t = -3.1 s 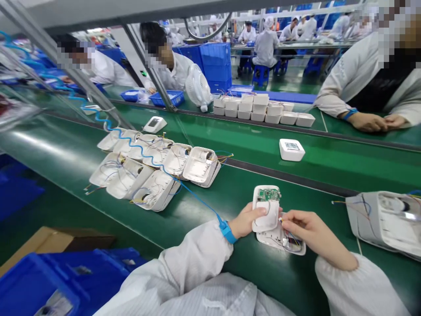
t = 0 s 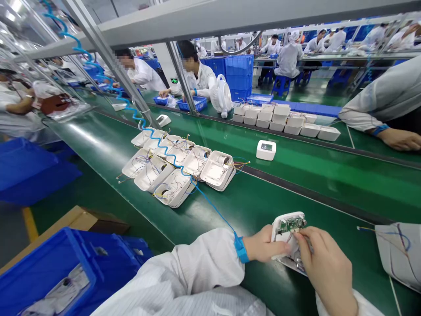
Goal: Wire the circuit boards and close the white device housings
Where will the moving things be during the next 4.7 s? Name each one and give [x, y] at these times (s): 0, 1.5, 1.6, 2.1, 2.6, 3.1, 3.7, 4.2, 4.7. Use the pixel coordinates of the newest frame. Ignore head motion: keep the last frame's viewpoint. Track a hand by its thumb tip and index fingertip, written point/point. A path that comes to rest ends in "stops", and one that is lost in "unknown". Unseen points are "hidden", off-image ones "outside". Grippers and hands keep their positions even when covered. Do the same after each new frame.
white front cover with screen and circuit board: hidden [297, 233] [302, 230] [294, 229] [292, 230] [288, 231] [288, 229] [290, 229] [293, 232]
right hand: [298, 235]/[301, 235] [301, 235]/[305, 226] [306, 236]/[309, 234] [297, 237]/[291, 230] [294, 235]/[289, 235] [293, 235]/[288, 232] [291, 232]/[287, 232] [293, 232]/[286, 229] [293, 232]/[289, 234]

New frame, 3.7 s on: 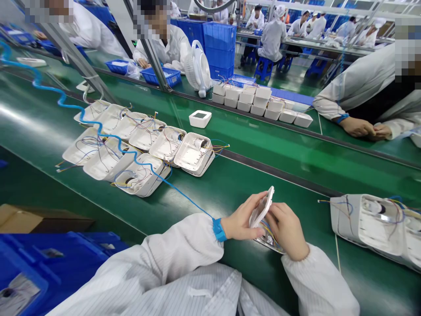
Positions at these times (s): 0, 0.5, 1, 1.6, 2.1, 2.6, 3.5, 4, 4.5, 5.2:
white front cover with screen and circuit board: [262, 209] [264, 208] [267, 211] [268, 213] [265, 208] [265, 207] [266, 209] [266, 208] [266, 208] [271, 222]
left hand: [265, 238]/[267, 193] [267, 234]/[272, 194] [268, 235]/[275, 198] [270, 240]/[277, 201] [267, 234]/[270, 195] [268, 234]/[271, 196] [269, 237]/[272, 197] [270, 235]/[272, 196] [268, 232]/[271, 195] [266, 243]/[279, 209]
right hand: [265, 211]/[262, 211] [266, 211]/[261, 209] [267, 211]/[263, 213] [265, 213]/[265, 214] [273, 212]/[272, 211] [264, 237]/[273, 240] [264, 247]/[263, 248] [264, 242]/[265, 244] [267, 220]/[263, 223] [273, 219]/[267, 214]

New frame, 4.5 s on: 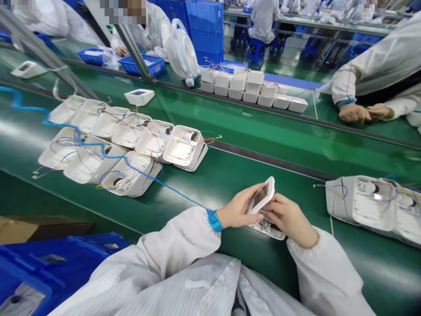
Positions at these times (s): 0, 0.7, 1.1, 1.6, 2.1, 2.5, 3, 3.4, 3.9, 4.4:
white front cover with screen and circuit board: [261, 197] [267, 211] [267, 217] [266, 219] [267, 211] [262, 206] [262, 208] [263, 209] [266, 214] [263, 209]
white bottom housing with wires: [268, 226] [268, 226] [268, 226] [270, 228] [269, 217] [265, 194] [265, 194] [266, 195] [267, 199] [265, 194]
left hand: [264, 221]/[265, 184] [263, 231]/[274, 197] [258, 238]/[276, 206] [261, 243]/[275, 205] [267, 230]/[271, 197] [260, 200]/[260, 184] [260, 201]/[262, 193] [260, 202]/[261, 193] [262, 208]/[264, 197] [259, 201]/[262, 192]
right hand: [263, 209]/[259, 212] [269, 207]/[263, 203] [278, 197]/[272, 195] [266, 195]/[262, 194] [274, 188]/[274, 181] [272, 192]/[270, 181] [274, 194]/[272, 181] [273, 194]/[272, 184] [273, 195]/[273, 192] [275, 193]/[273, 181]

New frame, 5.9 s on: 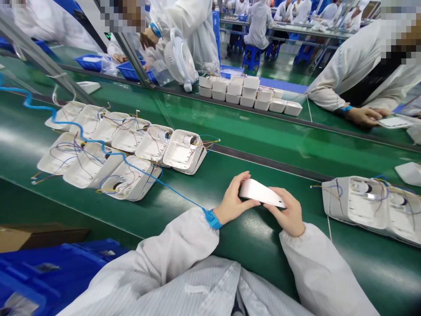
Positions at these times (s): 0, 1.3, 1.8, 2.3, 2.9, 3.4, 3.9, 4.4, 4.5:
white front cover with screen and circuit board: hidden hidden [270, 191] [277, 165] [267, 135] stops
white bottom housing with wires: hidden hidden [270, 196] [277, 170] [268, 140] stops
left hand: [260, 203]/[249, 174] [259, 200]/[252, 175] [257, 204]/[257, 178] [260, 214]/[263, 197] [259, 214]/[261, 201] stops
right hand: [265, 202]/[267, 190] [265, 199]/[265, 186] [281, 182]/[279, 187] [297, 169]/[292, 170] [270, 174]/[267, 171] stops

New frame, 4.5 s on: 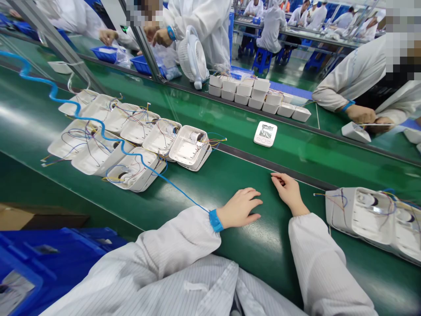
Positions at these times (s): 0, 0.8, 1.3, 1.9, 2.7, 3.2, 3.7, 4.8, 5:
left hand: [259, 217]/[262, 204] [260, 218]/[263, 204] [260, 217]/[263, 205] [259, 218]/[263, 204] [260, 217]/[264, 200] [257, 205]/[262, 186] [257, 209]/[258, 202] [257, 210]/[259, 199] unknown

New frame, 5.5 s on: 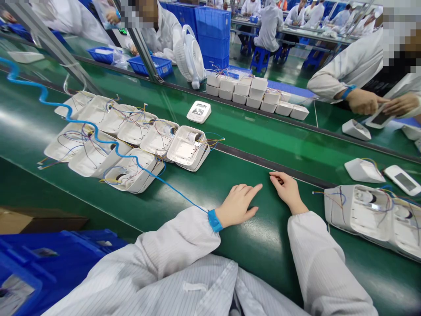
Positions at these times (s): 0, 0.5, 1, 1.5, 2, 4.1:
left hand: [257, 209]/[261, 189] [256, 209]/[258, 200] [257, 204]/[263, 185] [265, 212]/[272, 212] [298, 270]/[308, 275] unknown

